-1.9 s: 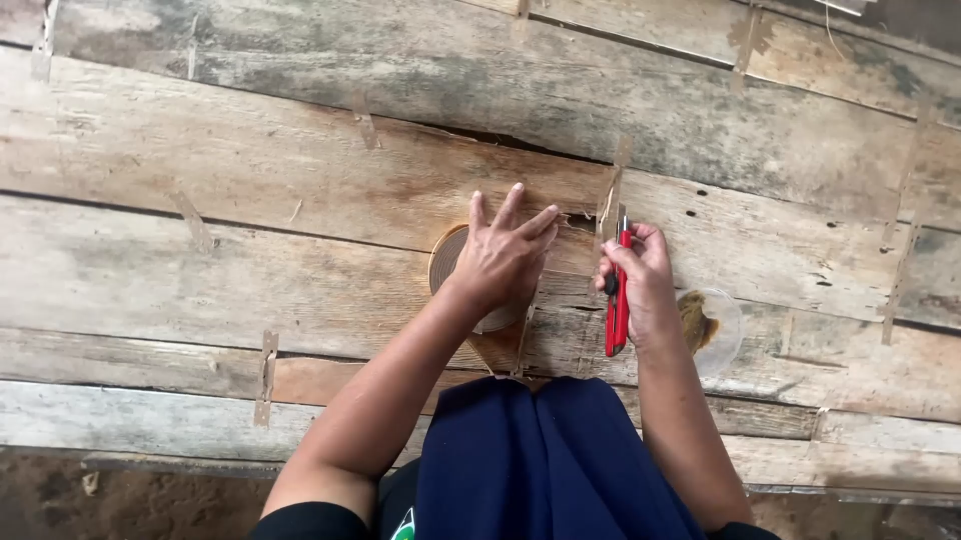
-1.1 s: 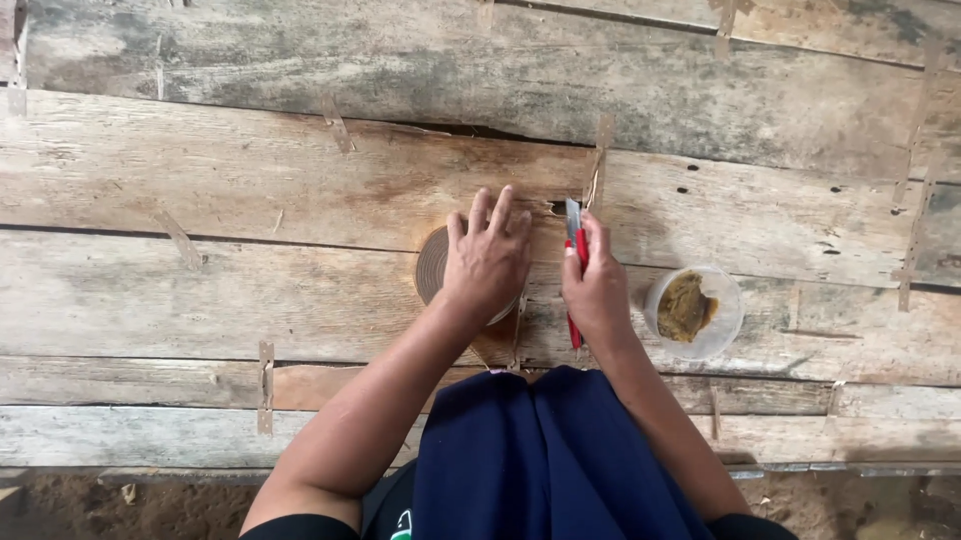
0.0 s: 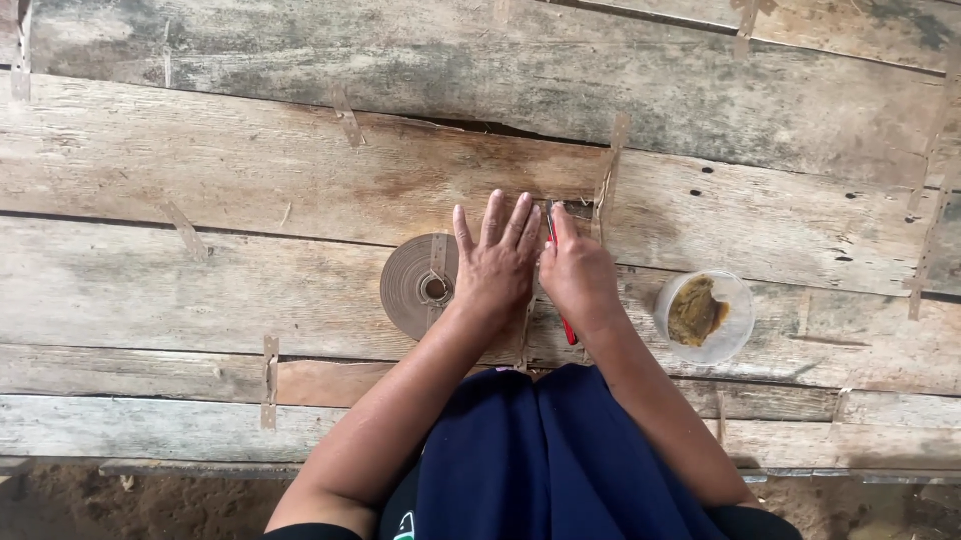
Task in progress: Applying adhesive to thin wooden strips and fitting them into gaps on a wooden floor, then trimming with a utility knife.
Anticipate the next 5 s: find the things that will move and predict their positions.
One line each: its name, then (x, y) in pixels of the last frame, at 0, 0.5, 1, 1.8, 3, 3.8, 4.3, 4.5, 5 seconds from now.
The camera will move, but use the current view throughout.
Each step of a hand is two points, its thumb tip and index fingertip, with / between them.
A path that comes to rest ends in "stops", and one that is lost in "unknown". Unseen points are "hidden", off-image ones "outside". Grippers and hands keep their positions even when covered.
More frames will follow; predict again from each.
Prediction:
red utility knife: (560, 273) (557, 280) (560, 284) (568, 269) hidden (642, 239) (655, 238) (661, 238) (589, 219)
right hand: (548, 248)/(553, 208) (548, 253)/(550, 214) (551, 262)/(552, 223) (557, 250)/(556, 210) (635, 236)/(599, 194) (605, 230)/(568, 213) (626, 227)/(584, 218) (627, 232)/(589, 217) (567, 223)/(579, 211)

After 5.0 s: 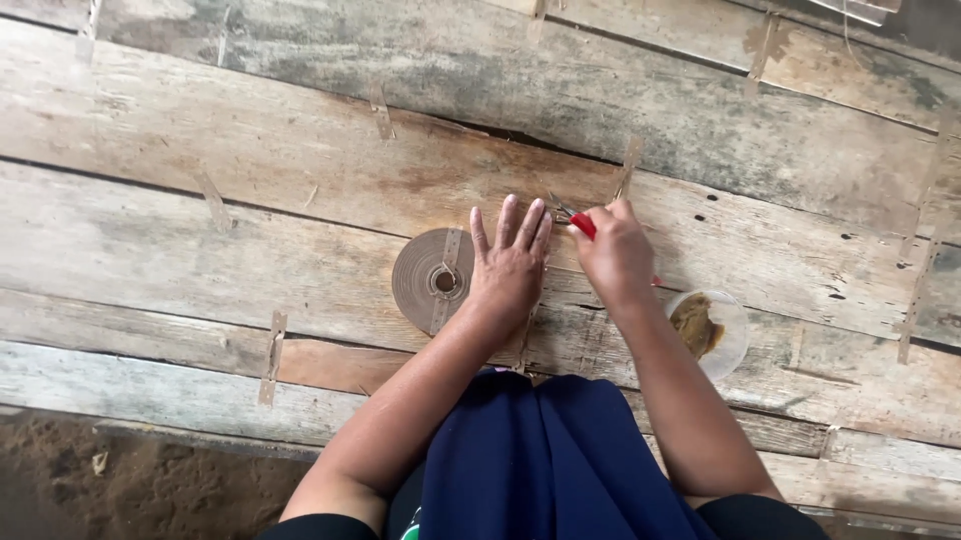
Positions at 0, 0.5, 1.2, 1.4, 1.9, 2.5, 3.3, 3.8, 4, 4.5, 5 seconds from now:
red utility knife: (593, 234) (585, 232) (636, 220) (584, 218) (604, 202) (591, 221) (593, 350) (587, 349) (585, 351) (609, 317) (611, 85)
left hand: (543, 262)/(546, 219) (543, 263)/(547, 224) (545, 265)/(552, 220) (546, 263)/(551, 220) (543, 260)/(550, 215) (543, 261)/(548, 218) (575, 231)/(593, 217) (591, 222)/(610, 212) (579, 228)/(595, 214) (569, 274)/(548, 286) (578, 131)/(587, 81)
right hand: (572, 236)/(584, 225) (576, 236)/(581, 223) (617, 230)/(621, 217) (567, 231)/(583, 217) (580, 209)/(590, 202) (596, 237)/(595, 225) (570, 354)/(572, 340) (563, 353)/(565, 340) (561, 353)/(564, 344) (587, 313)/(587, 299) (600, 90)/(602, 61)

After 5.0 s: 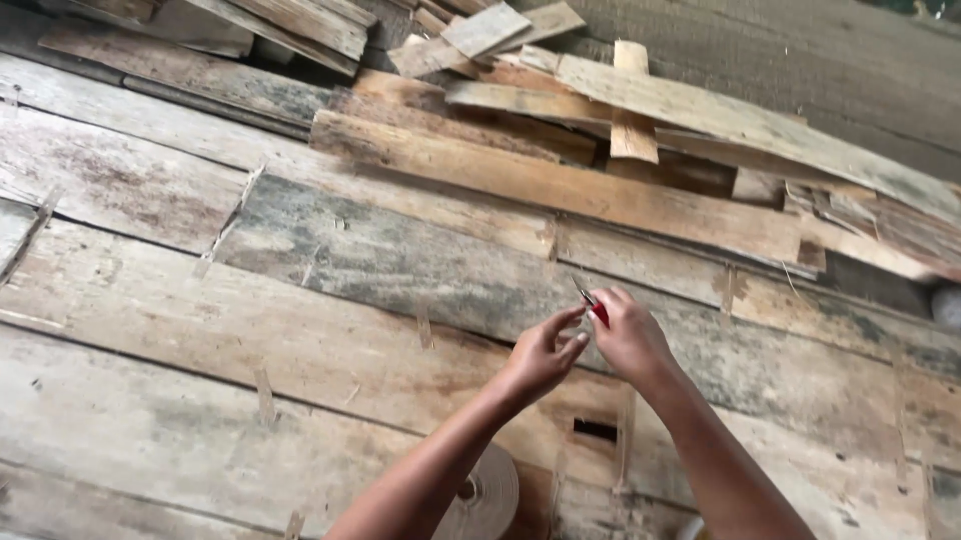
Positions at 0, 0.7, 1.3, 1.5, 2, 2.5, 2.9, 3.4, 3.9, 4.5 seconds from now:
red utility knife: (599, 312) (583, 146) (628, 87) (585, 87) (496, 147) (675, 330) (681, 484) (678, 511) (741, 531) (708, 481)
clear plastic tub with yellow-brown sponge: (697, 531) (697, 531) (697, 531) (697, 531) (697, 531) (697, 531) (681, 491) (669, 460) (731, 496) (735, 488)
long thin wooden strip: (631, 123) (587, 99) (615, 51) (608, 42) (385, 71) (386, 266) (514, 404) (564, 412) (677, 402) (582, 519)
left hand: (583, 340)/(582, 310) (563, 215)/(562, 197) (566, 172)/(561, 152) (554, 119)/(543, 97) (475, 149)/(459, 99) (415, 274)/(405, 262) (505, 401)/(490, 372) (528, 403)/(512, 372) (629, 406)/(604, 356) (558, 516)/(547, 459)
right hand: (592, 315)/(589, 299) (581, 153)/(579, 134) (624, 79)/(611, 59) (600, 59)/(585, 19) (469, 145)/(453, 126) (639, 308)/(650, 282) (651, 490)/(649, 469) (641, 496)/(656, 487) (714, 520)/(738, 508) (701, 433)/(706, 420)

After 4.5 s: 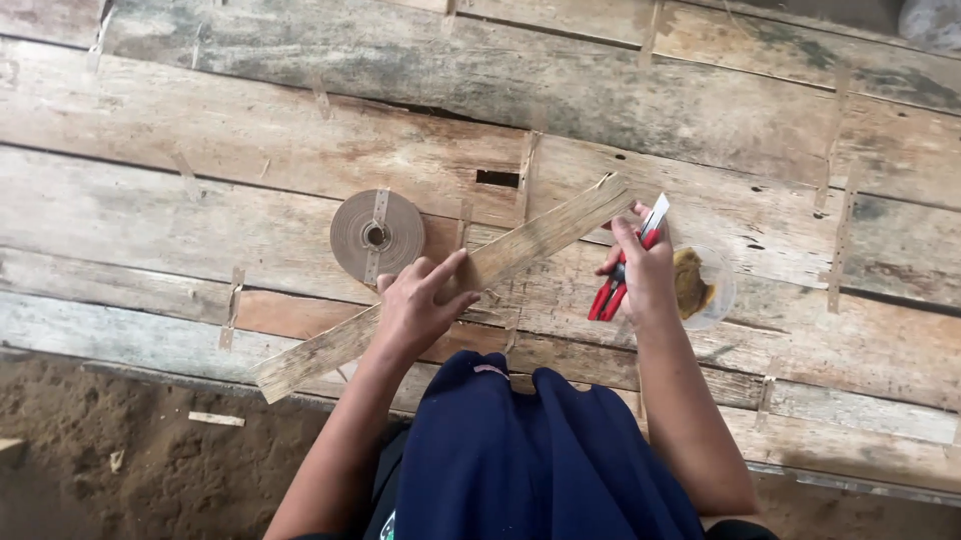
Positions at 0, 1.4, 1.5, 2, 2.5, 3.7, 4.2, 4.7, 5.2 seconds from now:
red utility knife: (626, 262) (565, 281) (566, 284) (561, 279) (559, 272) (573, 281) (588, 272) (567, 302) (601, 286)
long thin wooden strip: (451, 285) (402, 279) (402, 278) (407, 281) (405, 282) (395, 277) (387, 280) (350, 307) (376, 293)
left hand: (475, 298)/(466, 251) (547, 269)/(545, 229) (547, 269)/(545, 229) (548, 270)/(543, 229) (549, 271)/(543, 230) (542, 275)/(542, 232) (544, 282)/(558, 264) (529, 289)/(527, 287) (546, 269)/(539, 239)
right hand: (621, 216)/(637, 207) (559, 284)/(568, 280) (559, 285)/(568, 281) (557, 280)/(565, 276) (554, 276)/(564, 274) (568, 283)/(577, 281) (572, 274)/(577, 267) (561, 291)/(563, 295) (570, 278)/(572, 268)

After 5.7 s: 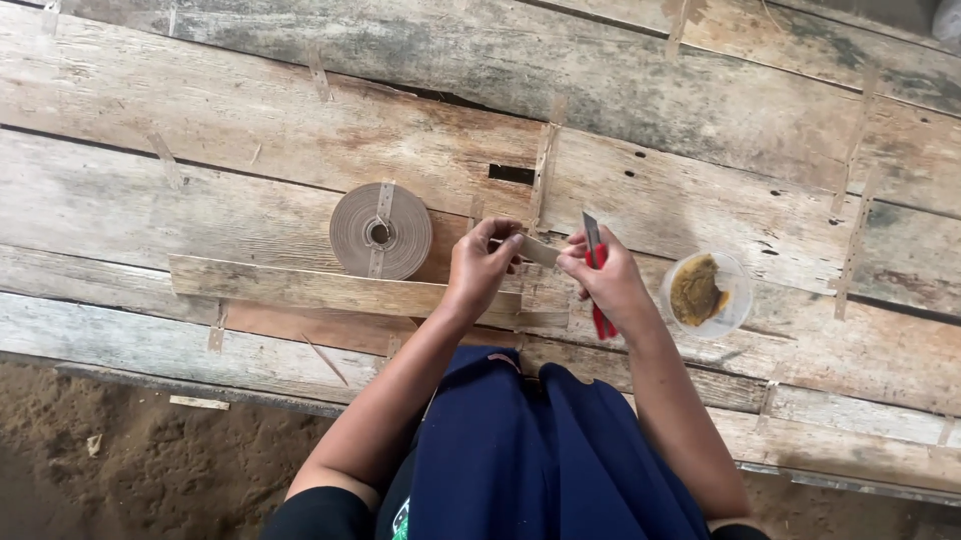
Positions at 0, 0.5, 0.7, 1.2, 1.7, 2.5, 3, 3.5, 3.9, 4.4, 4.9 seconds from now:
red utility knife: (598, 276) (580, 199) (577, 201) (581, 205) (563, 194) (599, 293) (602, 314) (576, 264) (573, 261) (574, 263) (582, 290)
small rectangular wood patch: (539, 252) (515, 173) (514, 175) (515, 173) (515, 177) (583, 283) (599, 266) (579, 254) (575, 251) (574, 251) (566, 249)
left hand: (519, 240)/(518, 228) (483, 182)/(485, 157) (488, 181)/(492, 164) (491, 179)/(490, 164) (486, 183)/(492, 165) (563, 283)/(570, 276) (576, 281)/(578, 255) (572, 276)/(579, 250) (564, 280)/(575, 250) stops
right hand: (558, 259)/(569, 243) (542, 176)/(545, 170) (537, 174)/(540, 170) (538, 183)/(541, 170) (533, 196)/(540, 175) (597, 283)/(609, 258) (609, 292)/(617, 290) (591, 266)/(595, 269) stops

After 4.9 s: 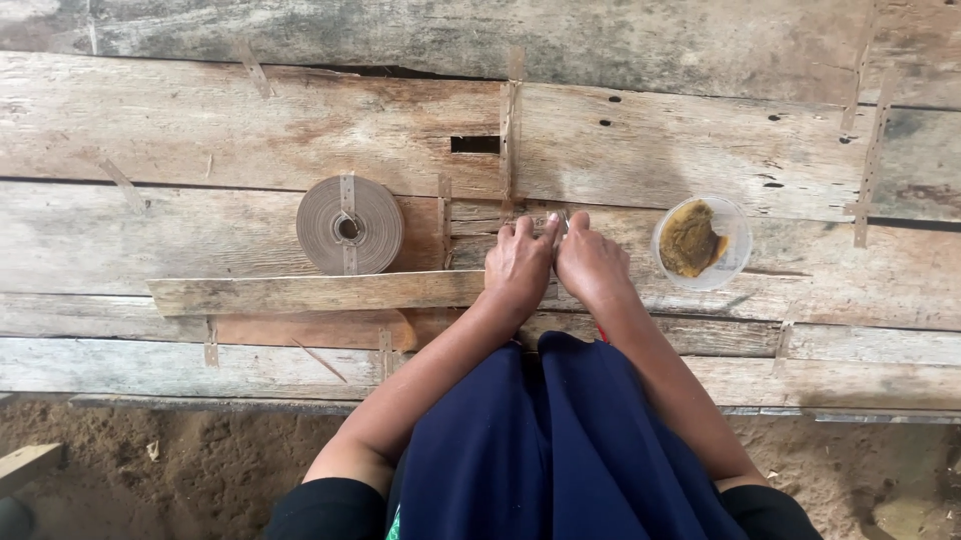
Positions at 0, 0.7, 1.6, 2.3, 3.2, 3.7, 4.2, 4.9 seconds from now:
red utility knife: (577, 262) (595, 267) (628, 259) (628, 259) (622, 265) (618, 269) (585, 276) (571, 272)
small rectangular wood patch: (547, 225) (545, 236) (493, 219) (476, 156) (497, 162) (572, 232) stops
left hand: (547, 253)/(554, 222) (550, 262)/(546, 215) (485, 226)/(474, 201) (459, 198)/(444, 150) (481, 172)/(478, 149) (555, 232)/(565, 221) (554, 232)/(566, 230) (558, 221)/(568, 224)
right hand: (571, 239)/(577, 238) (590, 277)/(606, 272) (502, 235)/(508, 217) (496, 159)/(499, 147) (524, 157)/(534, 147) (605, 286)/(629, 273) (590, 292)/(596, 283) (578, 288)/(584, 280)

